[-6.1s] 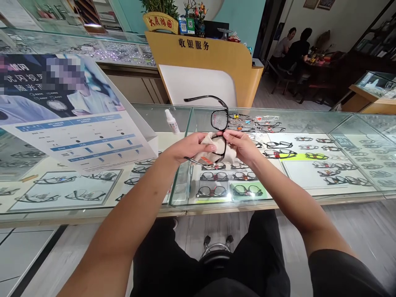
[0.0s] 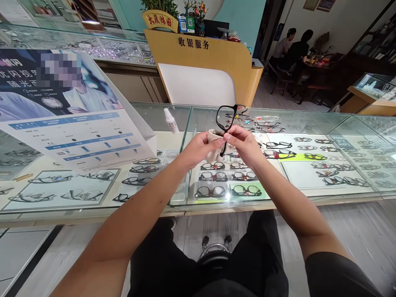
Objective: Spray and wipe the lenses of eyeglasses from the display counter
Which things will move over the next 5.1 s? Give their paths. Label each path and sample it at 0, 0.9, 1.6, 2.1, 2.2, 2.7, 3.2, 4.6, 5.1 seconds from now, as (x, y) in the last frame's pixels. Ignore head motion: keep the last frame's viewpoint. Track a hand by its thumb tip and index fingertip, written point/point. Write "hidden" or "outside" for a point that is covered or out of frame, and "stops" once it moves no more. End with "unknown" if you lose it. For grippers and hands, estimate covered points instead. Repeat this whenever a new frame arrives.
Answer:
black thick-framed eyeglasses: (225, 132) (228, 127) (228, 127) (227, 129) (225, 130) (227, 128) (228, 127) (233, 137) (240, 126)
cream cleaning cloth: (214, 145) (217, 144) (220, 143) (213, 144) (214, 144) (216, 146) (216, 146) (213, 130) (204, 129)
left hand: (229, 143)/(218, 144) (230, 151)/(222, 141) (231, 146)/(226, 137) (221, 128)/(215, 143) (224, 130)/(216, 142) (229, 139)/(221, 138) (225, 134)/(221, 139) (221, 139)/(226, 137) (196, 111)/(202, 118)
right hand: (224, 135)/(227, 137) (230, 127)/(230, 132) (229, 128)/(231, 132) (227, 131)/(228, 134) (226, 132)/(227, 135) (226, 130)/(228, 133) (229, 127)/(230, 132) (225, 135)/(231, 145) (236, 123)/(243, 134)

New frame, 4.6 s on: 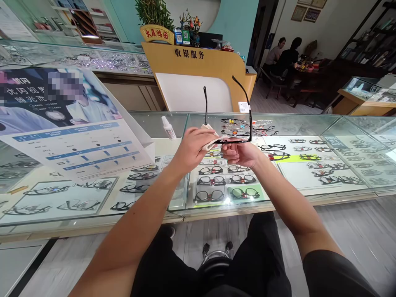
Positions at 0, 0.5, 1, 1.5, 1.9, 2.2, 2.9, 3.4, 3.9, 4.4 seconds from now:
black thick-framed eyeglasses: (228, 141) (234, 131) (221, 149) (221, 148) (218, 150) (217, 149) (219, 147) (216, 149) (225, 138) (238, 125)
cream cleaning cloth: (209, 135) (200, 135) (206, 151) (206, 152) (206, 154) (204, 154) (206, 153) (205, 152) (197, 144) (196, 160)
left hand: (216, 144)/(222, 142) (192, 118)/(198, 124) (209, 135)/(211, 142) (215, 150)/(211, 143) (221, 149)/(212, 144) (215, 136)/(209, 145) (212, 136)/(209, 146) (216, 136)/(206, 145) (202, 126)/(200, 138) (204, 145)/(204, 143)
right hand: (220, 140)/(226, 149) (230, 128)/(238, 138) (220, 145)/(227, 153) (218, 145)/(222, 151) (215, 147)/(224, 154) (216, 146)/(222, 153) (216, 145)/(220, 151) (214, 146)/(218, 153) (225, 134)/(227, 142) (240, 114)/(244, 130)

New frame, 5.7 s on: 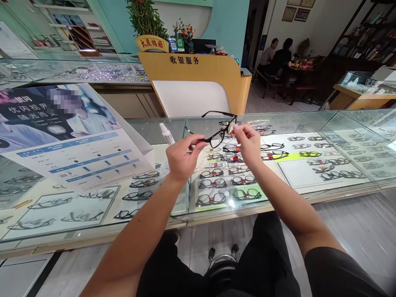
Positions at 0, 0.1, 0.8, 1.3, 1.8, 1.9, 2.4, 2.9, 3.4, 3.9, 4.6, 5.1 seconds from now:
black thick-framed eyeglasses: (224, 132) (222, 130) (210, 126) (210, 128) (212, 120) (210, 122) (215, 98) (213, 108) (214, 111) (216, 111) stops
left hand: (207, 141)/(205, 139) (202, 138)/(199, 136) (183, 126)/(185, 127) (183, 127)/(182, 126) (205, 138)/(184, 118) (204, 135)/(182, 118) (209, 111)/(187, 96) (210, 124)/(185, 108) (211, 126)/(185, 108) (209, 126)/(186, 109) (208, 127)/(189, 110) (211, 129)/(188, 108)
right hand: (235, 122)/(236, 135) (245, 120)/(243, 128) (239, 125)/(236, 123) (238, 127)/(236, 126) (226, 135)/(236, 113) (224, 134)/(235, 113) (229, 110)/(239, 88) (229, 121)/(236, 100) (228, 124)/(232, 105) (229, 124)/(239, 102) (229, 125)/(242, 100) (228, 125)/(236, 103)

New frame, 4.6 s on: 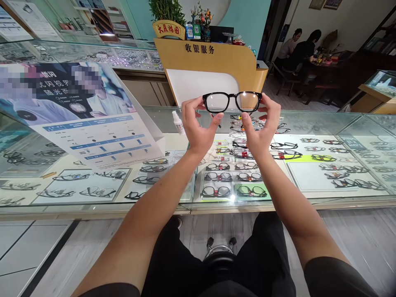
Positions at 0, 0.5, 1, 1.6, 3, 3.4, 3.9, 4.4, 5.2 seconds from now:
black thick-framed eyeglasses: (232, 101) (233, 102) (233, 101) (228, 103) (229, 107) (235, 116) (234, 117) (237, 115) (224, 113)
left hand: (221, 118)/(203, 98) (224, 120)/(203, 96) (224, 119)/(203, 93) (224, 118)/(199, 96) (224, 119)/(204, 99) (227, 124)/(215, 99) (231, 124)/(222, 99) (228, 120)/(218, 108) (226, 114)/(222, 117)
right hand: (244, 117)/(261, 92) (242, 118)/(253, 95) (243, 117)/(261, 92) (238, 120)/(256, 96) (255, 106)/(251, 107) (238, 117)/(236, 116) (235, 118)/(234, 120) (237, 117)/(236, 120) (229, 125)/(225, 128)

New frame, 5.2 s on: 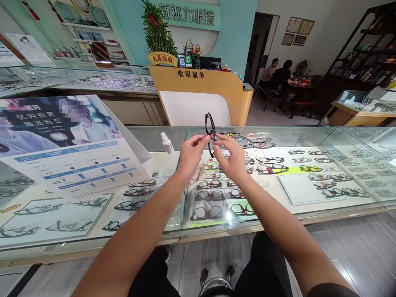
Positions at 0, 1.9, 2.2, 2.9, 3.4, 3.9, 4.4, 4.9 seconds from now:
black thick-framed eyeglasses: (210, 135) (266, 151) stops
dark thin-framed eyeglasses with red tag: hidden hidden (261, 142) (283, 119) (211, 132) (217, 137) (219, 137) (202, 128)
left hand: (213, 136)/(210, 138) (264, 150)/(262, 149) (261, 142)/(260, 142) (281, 118)/(274, 118) (214, 133)/(206, 135) (217, 138)/(213, 141) (218, 141)/(214, 141) (205, 130)/(198, 133)

